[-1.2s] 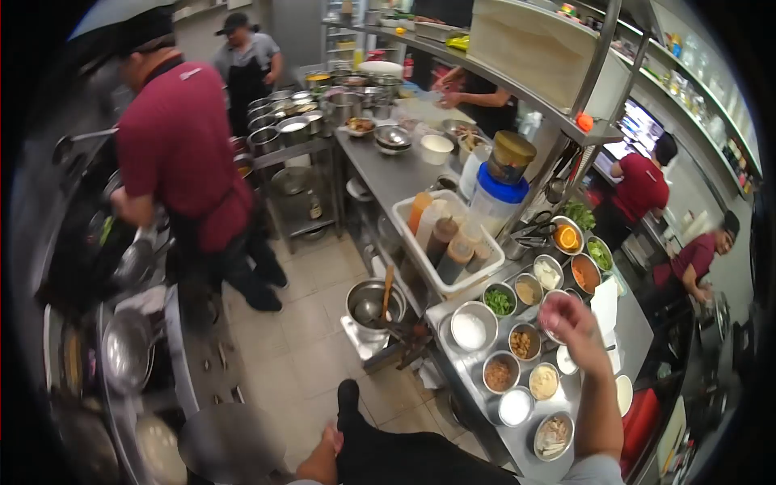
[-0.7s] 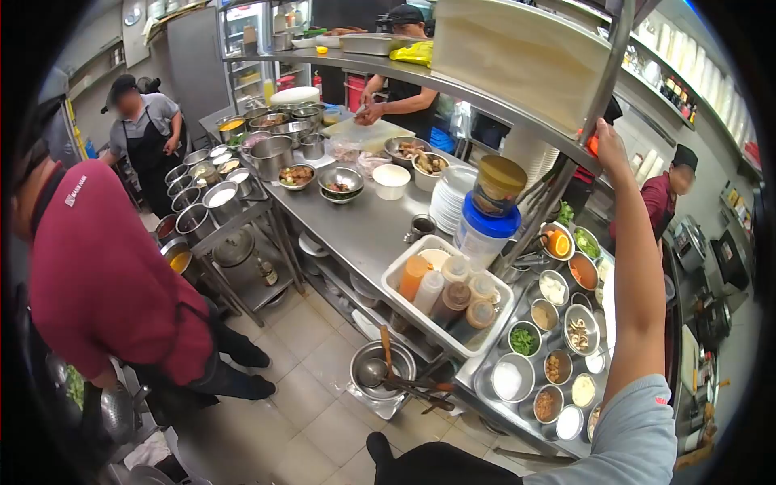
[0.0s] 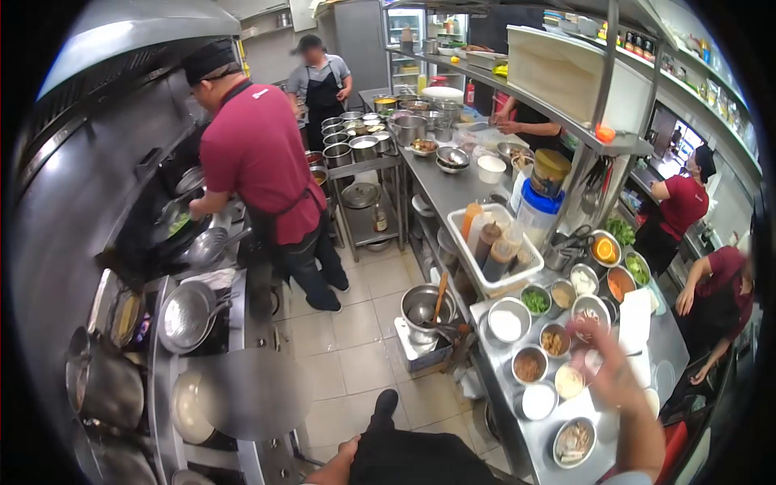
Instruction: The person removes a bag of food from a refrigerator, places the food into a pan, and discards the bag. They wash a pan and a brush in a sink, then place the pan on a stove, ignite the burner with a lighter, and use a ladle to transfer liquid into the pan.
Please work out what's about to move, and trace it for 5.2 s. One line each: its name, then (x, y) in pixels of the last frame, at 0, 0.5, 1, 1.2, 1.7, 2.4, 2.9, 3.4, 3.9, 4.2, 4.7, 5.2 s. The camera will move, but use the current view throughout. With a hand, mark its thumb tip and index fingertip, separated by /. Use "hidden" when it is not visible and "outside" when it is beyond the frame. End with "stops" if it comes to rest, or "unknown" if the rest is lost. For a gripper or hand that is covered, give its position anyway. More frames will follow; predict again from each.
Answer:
left hand: (358, 430)/(364, 440) (384, 466)/(377, 469) outside outside outside outside outside outside (387, 431)/(388, 433) (365, 437)/(365, 437) outside (343, 439)/(344, 439)
right hand: (573, 363)/(576, 323) (531, 474)/(481, 480) unknown

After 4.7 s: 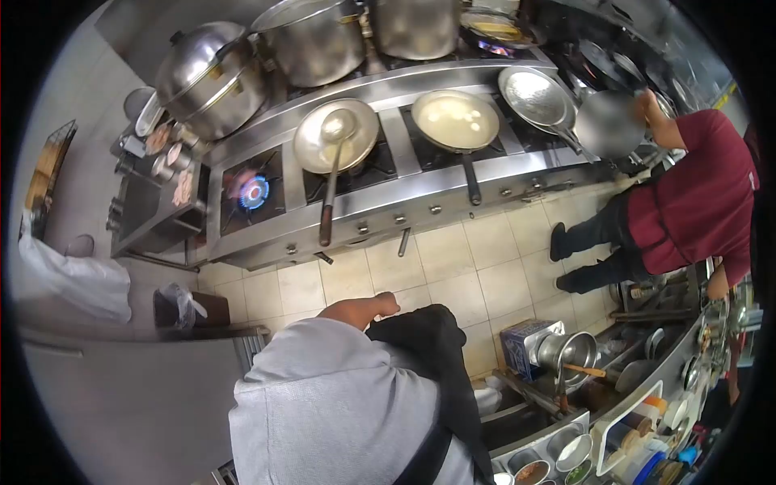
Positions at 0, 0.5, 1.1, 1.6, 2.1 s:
left hand: (399, 307)/(388, 309) (464, 290)/(462, 290) (620, 270)/(616, 270) (668, 272)/(662, 273) (682, 269)/(676, 270)

